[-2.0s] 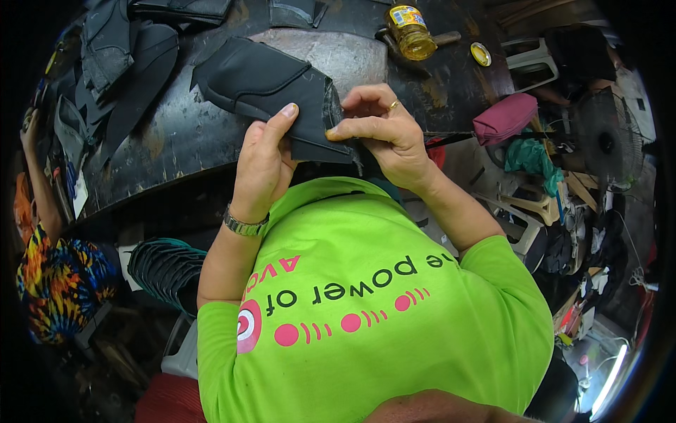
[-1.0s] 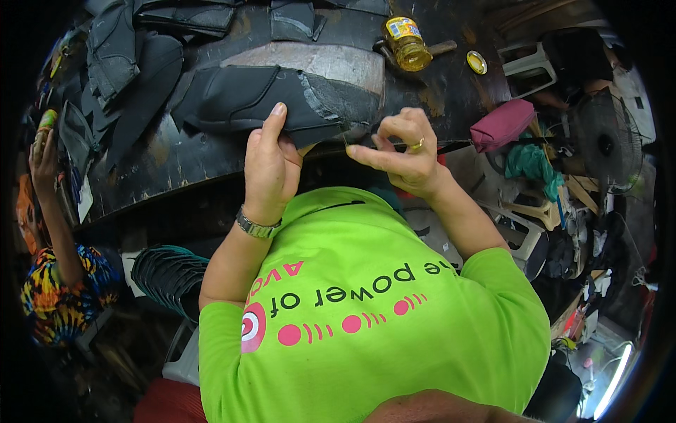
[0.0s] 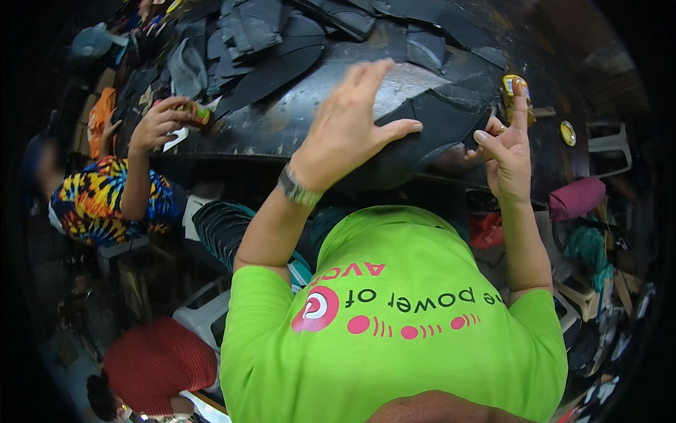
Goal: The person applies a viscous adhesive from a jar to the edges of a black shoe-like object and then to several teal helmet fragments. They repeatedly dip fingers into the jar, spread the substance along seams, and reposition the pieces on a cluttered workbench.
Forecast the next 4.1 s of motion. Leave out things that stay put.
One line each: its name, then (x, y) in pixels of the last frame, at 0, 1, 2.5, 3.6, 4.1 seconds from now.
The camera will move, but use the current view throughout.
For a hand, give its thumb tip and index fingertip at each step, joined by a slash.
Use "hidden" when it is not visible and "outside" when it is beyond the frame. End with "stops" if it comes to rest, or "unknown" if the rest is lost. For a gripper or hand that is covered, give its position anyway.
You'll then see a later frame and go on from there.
black shoe upper: (425, 129) (416, 141) (403, 131) (397, 128) (393, 120)
left hand: (414, 118)/(398, 81) (405, 151)/(410, 136) (385, 140)/(395, 121) (380, 135)/(391, 118) (375, 131)/(384, 115)
right hand: (478, 134)/(513, 85) (507, 144)/(515, 124) (449, 179)/(450, 148) (452, 165)/(442, 136) (448, 172)/(437, 158)

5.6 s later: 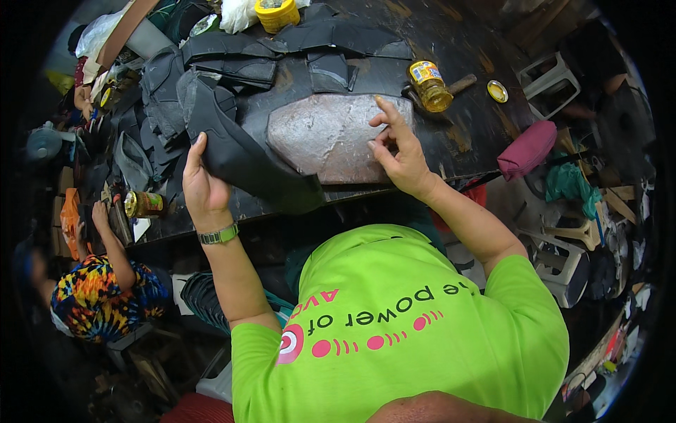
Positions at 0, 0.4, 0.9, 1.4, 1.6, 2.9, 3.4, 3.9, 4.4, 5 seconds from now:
black shoe upper: (241, 150) (299, 150) (325, 160) (240, 129) (263, 82) (312, 37) stops
glue jar with green label: (146, 204) (146, 204) (146, 204) (146, 204) (146, 204) (146, 204) (146, 204) (156, 227) (314, 166) (327, 182)
gold metal jar lid: (131, 204) (131, 204) (131, 204) (131, 204) (131, 204) (131, 204) (131, 204) (136, 222) hidden hidden
left hand: (196, 137)/(208, 123) (186, 95)/(209, 81) (212, 101)/(225, 83) (249, 152)/(259, 132) (302, 171)/(303, 160) (293, 271)/(297, 259) (157, 195)/(137, 200) (170, 219)/(145, 219) (336, 173)/(307, 135) (353, 192)/(340, 156)
right hand: (373, 148)/(378, 100) (380, 135)/(395, 89) (326, 150)/(353, 56) (307, 130)/(255, 72) (348, 58)/(291, 9) (331, 148)/(305, 111) (324, 149)/(299, 113) (378, 120)/(388, 61) (313, 142)/(311, 106) (336, 149)/(314, 121)

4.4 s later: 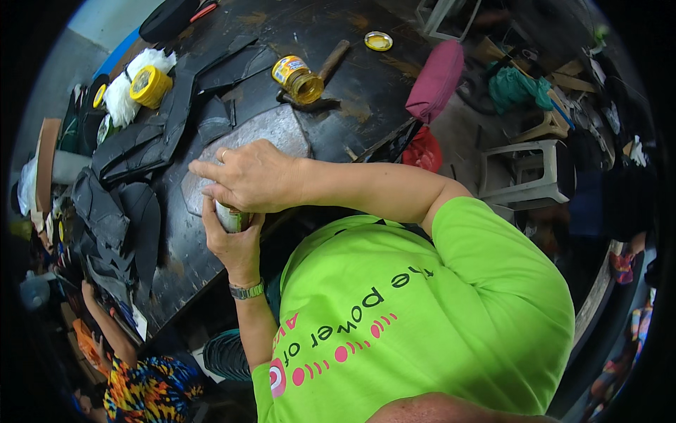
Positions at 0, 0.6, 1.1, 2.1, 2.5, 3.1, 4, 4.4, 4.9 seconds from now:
small glue jar with yellow label: (297, 79) (297, 79) (297, 79) (297, 79) (297, 79) (288, 80) (294, 72) (293, 71) (285, 72)
glue jar with green label: (232, 213) (248, 221) (280, 223) (255, 193) (250, 206) (232, 143) (255, 76) (256, 71) (248, 59)
left hand: (255, 207)/(211, 190) (272, 219)/(249, 192) (283, 230)/(287, 196) (282, 212)/(243, 170) (275, 222)/(235, 185) (252, 159)/(216, 128) (244, 95)/(250, 52) (237, 88)/(253, 47) (231, 78)/(248, 33)
right hand: (211, 199)/(195, 168) (229, 195)/(203, 180) (251, 184)/(218, 179) (364, 53)/(359, 44) (324, 65)/(279, 51) (299, 92)/(264, 41) (297, 90)/(276, 33) (294, 88)/(269, 34) (291, 90)/(266, 35)

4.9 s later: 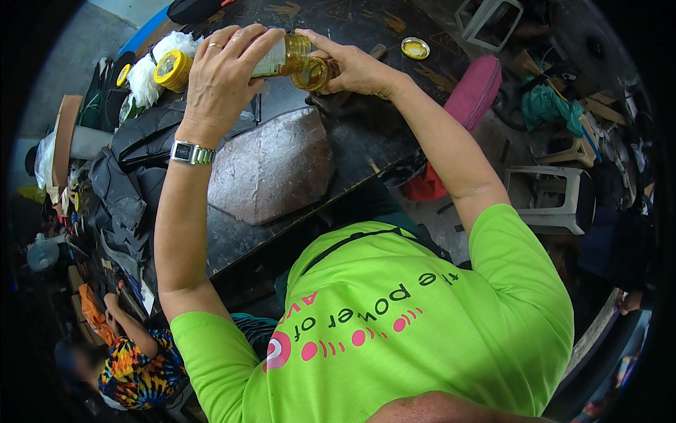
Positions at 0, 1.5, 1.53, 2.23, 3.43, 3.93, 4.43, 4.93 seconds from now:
small glue jar with yellow label: (315, 73) (316, 73) (316, 73) (315, 76) (316, 76) (323, 82) (314, 75) (306, 100)
glue jar with green label: (277, 56) (288, 55) (289, 55) (287, 53) (277, 49) (277, 98) (269, 100) (253, 122)
left hand: (258, 74)/(278, 31) (261, 64)/(295, 31) (261, 65)/(295, 31) (259, 68)/(291, 29) (254, 66)/(274, 24) (295, 110)/(264, 81) (276, 117)/(252, 84) (274, 132)/(236, 108)
right hand: (321, 91)/(298, 31) (324, 89)/(304, 29) (324, 89)/(304, 29) (324, 89)/(303, 30) (324, 90)/(304, 34) (330, 96)/(304, 40) (329, 86)/(293, 42) (320, 118)/(283, 50)

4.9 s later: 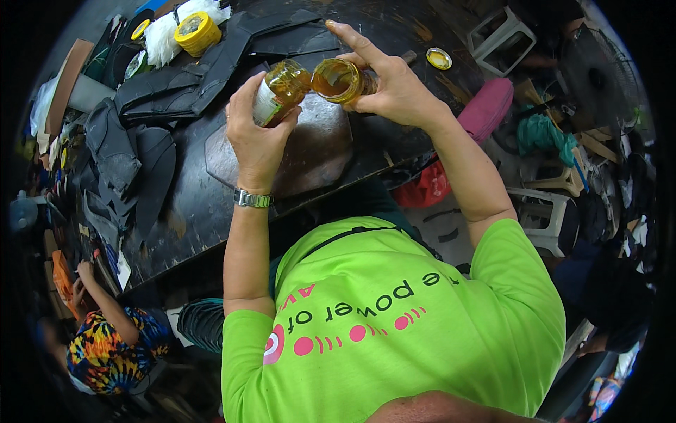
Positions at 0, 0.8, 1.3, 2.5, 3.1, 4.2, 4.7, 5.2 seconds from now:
small glue jar with yellow label: (343, 81) (336, 89) (340, 136) (348, 66) (354, 53) (348, 53) stops
glue jar with green label: (279, 94) (277, 115) (261, 123) (204, 177) (210, 172) (271, 172) (261, 190) (233, 253)
gold metal jar lid: hidden hidden hidden (398, 90) (398, 90) (345, 113) (273, 165) (245, 206)
left hand: (297, 108)/(266, 75) (305, 127)/(271, 95) (291, 128)/(258, 100) (241, 172)/(201, 158) (250, 171)/(204, 154) (308, 183)/(277, 142) (303, 189)/(268, 146) (287, 228)/(294, 190)
right hand: (349, 103)/(332, 29) (356, 93)/(306, 49) (382, 135)/(296, 48) (350, 79)/(358, 21) (354, 66)/(371, 11) (362, 135)/(363, 56) (311, 175)/(262, 94) (269, 194)/(217, 162)

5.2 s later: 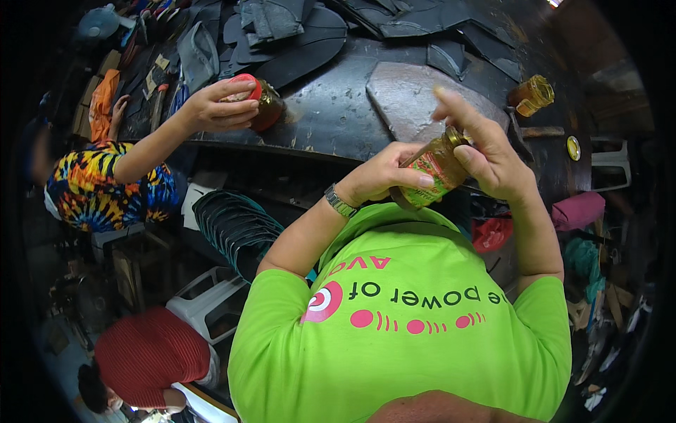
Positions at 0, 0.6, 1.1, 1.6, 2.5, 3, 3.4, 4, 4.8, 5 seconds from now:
small glue jar with yellow label: (530, 95) (530, 95) (530, 95) (530, 95) (530, 95) (530, 95) (530, 94) (517, 114) (459, 123) (458, 120)
glue jar with green label: (431, 171) (268, 158) (192, 103) (198, 84) hidden hidden hidden hidden hidden hidden
gold metal jar lid: (458, 144) (266, 143) (178, 96) (186, 77) hidden hidden hidden hidden hidden hidden
large glass glue jar: (261, 104) (261, 104) (254, 108) (317, 109) (444, 188) (374, 144) (327, 135) (355, 130) (403, 84) (410, 83)
red jar lid: (244, 88) (244, 88) (237, 97) (319, 75) (474, 133) (532, 154) (559, 167) stops
left hand: (432, 186)/(445, 161) (314, 173)/(269, 141) (208, 99)/(185, 98) (313, 137)/(282, 97) (416, 218)/(462, 170) (383, 190)/(381, 111) (360, 163)/(334, 114) (381, 158)/(346, 95) (393, 80)/(416, 53) (399, 76)/(426, 52)
right hand: (456, 149)/(437, 89) (312, 149)/(305, 64) (237, 123)/(220, 64) (295, 103)/(319, 35) (478, 141)/(457, 80) (548, 145)/(569, 133) (511, 95)/(558, 86) (497, 126)/(546, 90) (452, 140)/(471, 77) (452, 139)/(473, 75)

